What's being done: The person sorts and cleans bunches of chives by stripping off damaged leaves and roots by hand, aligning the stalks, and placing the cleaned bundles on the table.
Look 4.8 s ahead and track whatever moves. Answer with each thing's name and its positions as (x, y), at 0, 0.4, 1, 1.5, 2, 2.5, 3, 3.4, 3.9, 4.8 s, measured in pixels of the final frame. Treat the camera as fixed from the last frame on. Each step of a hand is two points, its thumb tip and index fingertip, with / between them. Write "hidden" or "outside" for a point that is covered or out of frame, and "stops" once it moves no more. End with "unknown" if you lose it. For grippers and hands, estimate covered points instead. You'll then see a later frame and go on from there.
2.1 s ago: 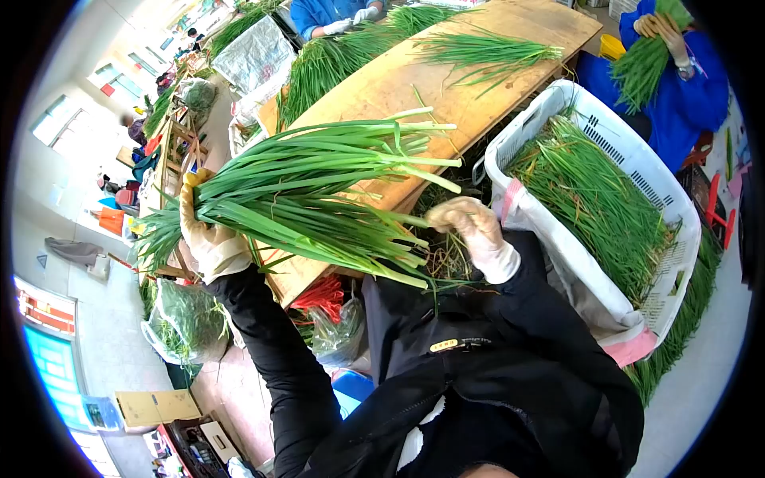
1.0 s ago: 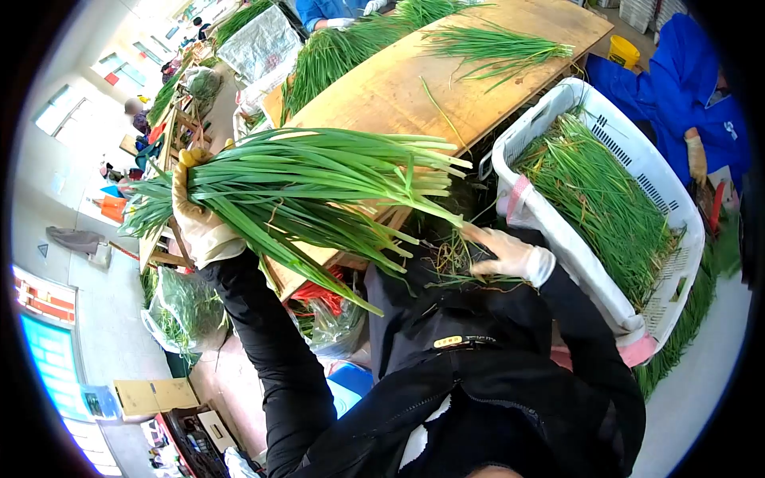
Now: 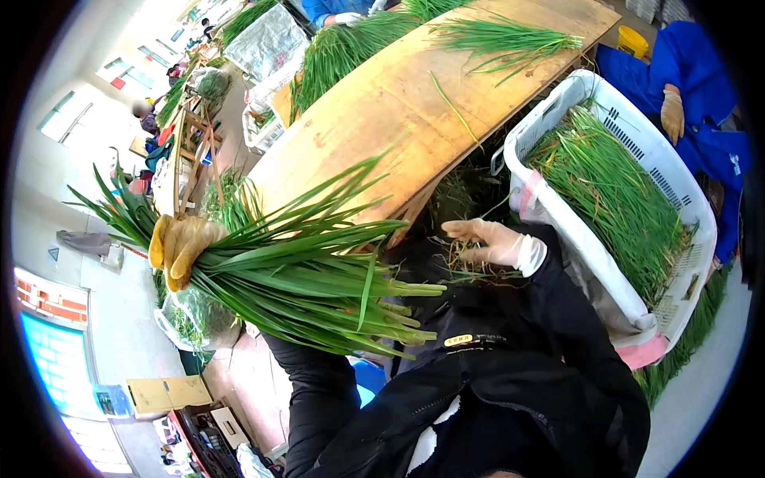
bunch of green chives: (281, 272) (284, 269) (302, 219) (381, 140) (381, 197) (359, 239) (349, 226) (343, 223) (341, 225) (329, 205)
left hand: (165, 279)/(160, 258) (156, 267)/(157, 257) (171, 168)/(178, 147) (338, 59)/(344, 51) (305, 149)/(323, 132) (281, 214)/(292, 199) (263, 203)/(270, 187) (246, 202)/(255, 185) (256, 200)/(263, 185) (244, 185)/(253, 168)
right hand: (464, 260)/(448, 224) (462, 206)/(455, 190) (458, 259)/(445, 263) (467, 243)/(482, 133) (506, 181)/(496, 147) (459, 240)/(450, 248) (442, 344)/(435, 339) (427, 224)/(429, 202) (466, 270)/(454, 277) (417, 223)/(425, 200)

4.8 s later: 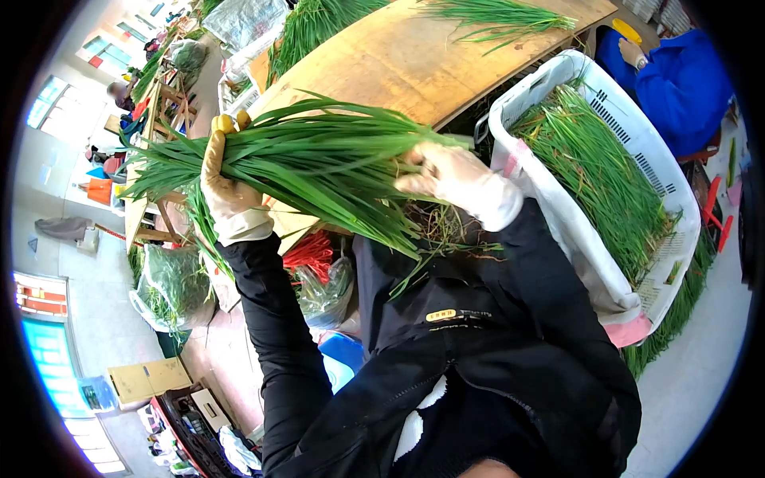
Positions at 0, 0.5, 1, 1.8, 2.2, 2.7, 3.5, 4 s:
bunch of green chives: (305, 161) (297, 160) (303, 169) (293, 181) (293, 181) (317, 180) (308, 157) (297, 167)
left hand: (215, 139)/(225, 121) (188, 145)/(194, 127) (197, 142)/(204, 121) (185, 161)/(195, 143) (185, 160)/(194, 137) (230, 134)/(243, 118) (199, 138)/(208, 124) (190, 138)/(204, 119)
right hand: (400, 180)/(409, 157) (434, 213)/(410, 201) (402, 194)/(382, 172) (483, 247)/(473, 248) (435, 196)/(414, 184) (427, 126)/(406, 142) (456, 184)/(444, 201) (430, 185)/(422, 161)

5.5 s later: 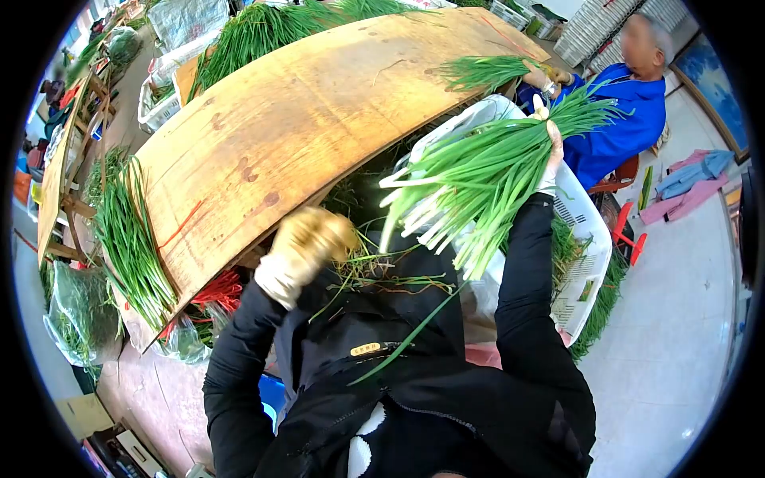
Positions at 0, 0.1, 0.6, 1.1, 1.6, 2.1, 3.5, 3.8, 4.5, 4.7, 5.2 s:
bunch of green chives: (496, 167) (490, 168) (505, 159) (341, 88) (335, 89) stops
bunch of chives with yellowed leaves: hidden hidden hidden hidden hidden hidden (528, 187) (524, 189) (520, 181) (520, 181) (527, 171)
left hand: (343, 230)/(350, 234) (396, 265)/(399, 239) (344, 275)/(351, 253) (343, 106)/(338, 77) (264, 128)/(262, 132) (343, 102)/(337, 97) (471, 199)/(468, 201) (470, 201)/(471, 201) (461, 204)/(462, 202) (459, 205)/(460, 204) (506, 178)/(481, 159)
right hand: (551, 126)/(534, 100) (547, 126)/(531, 97) (548, 109)/(529, 68) outside (489, 149)/(483, 149) (521, 271)/(520, 266) (483, 182)/(494, 171) (489, 168)/(494, 160) (493, 167)/(506, 146) (499, 165)/(508, 149) (532, 166)/(532, 155)

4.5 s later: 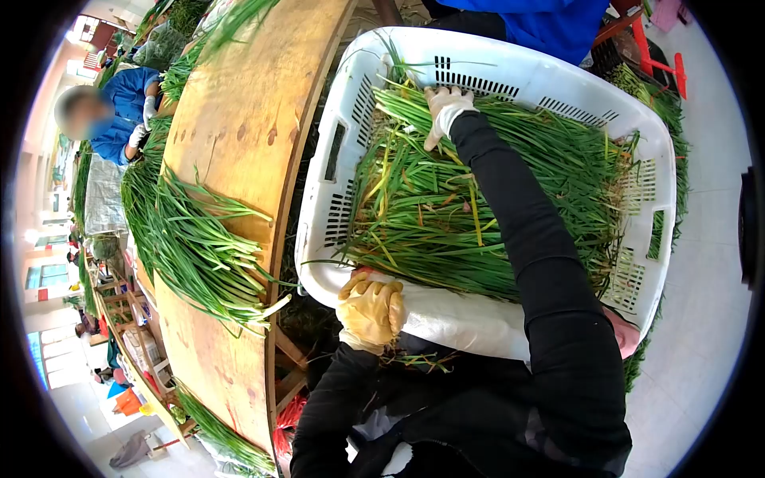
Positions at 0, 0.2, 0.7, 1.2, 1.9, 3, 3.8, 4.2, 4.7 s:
bunch of chives with yellowed leaves: (490, 125) (491, 121) (490, 104) (454, 132) (527, 186) (604, 361) (192, 437) (214, 399) (215, 398)
left hand: (396, 298)/(397, 290) (396, 299)/(399, 291) (432, 232)/(389, 193) (403, 134)/(412, 121) (455, 149)/(434, 122) (469, 460)/(487, 472) (191, 424)/(184, 411) (222, 398)/(203, 393) (190, 381)/(190, 370)
right hand: (434, 147)/(434, 90) (442, 132)/(441, 90) (489, 105)/(480, 79) (464, 149)/(454, 119) (547, 320)/(505, 283) (605, 453)/(565, 440) (196, 424)/(202, 391) (228, 389)/(202, 343) (178, 389)/(195, 345)

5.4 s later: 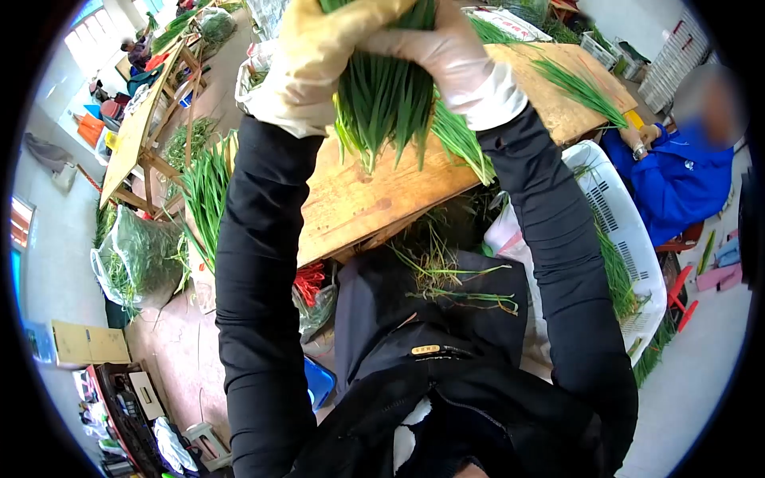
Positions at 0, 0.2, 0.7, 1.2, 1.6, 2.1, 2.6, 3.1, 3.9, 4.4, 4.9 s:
bunch of chives with yellowed leaves: (382, 78) (375, 102) (320, 100) (341, 99) (546, 165) (581, 275) (590, 262) (605, 249) (456, 231) (408, 225) (406, 213)
pile of chive trimmings: (440, 275) (440, 275) (440, 275) (440, 275) (440, 275) (440, 275) (440, 275) (440, 275) (440, 275) (426, 274) (436, 255)
left hand: (399, 9)/outside (389, 56)/(370, 12) outside (358, 151)/(352, 111) (377, 270)/(375, 266) (471, 308)/(445, 217) (435, 226)/(447, 226) (453, 242)/(455, 166) (223, 88)/(242, 91) (323, 162)/(328, 162) (325, 165)/(332, 163)
right hand: (374, 27)/(366, 2) (355, 95)/(351, 37) (318, 17)/(323, 1) outside (678, 40)/(681, 80) (717, 248)/(694, 269) (715, 180)/(709, 221) (708, 160)/(702, 181) (472, 246)/(473, 196) (435, 285)/(452, 257) (448, 256)/(447, 249)

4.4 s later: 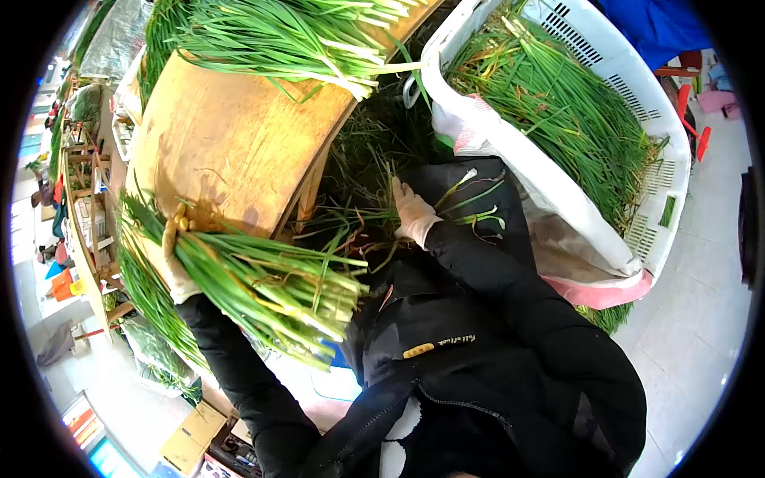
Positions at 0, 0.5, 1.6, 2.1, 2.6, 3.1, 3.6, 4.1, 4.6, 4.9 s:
bunch of chives with yellowed leaves: (257, 281) (251, 254) (239, 269) (245, 255) (244, 239) (205, 360) (163, 397) stops
small handful of loose chives: hidden hidden hidden hidden (378, 157) (425, 177) (504, 188) (324, 249) (172, 283) (228, 259)
pile of chive trimmings: (380, 217) (381, 188) hidden hidden hidden hidden hidden hidden hidden hidden
left hand: (168, 223)/(180, 206) (171, 225)/(181, 207) (169, 232)/(173, 222) (171, 226)/(174, 214) (178, 214)/(182, 199) (151, 219)/(158, 200) (140, 168)/(87, 201) (362, 285)/(382, 198) (203, 290)/(206, 244) (271, 286)/(280, 234)
right hand: (396, 227)/(400, 182) (394, 184)/(389, 174) (435, 193)/(440, 192) (429, 172)/(431, 174) (386, 135)/(378, 140) (453, 210)/(438, 205) (535, 278)/(505, 259) (451, 314)/(415, 286) (438, 267)/(414, 224) (352, 275)/(353, 258)

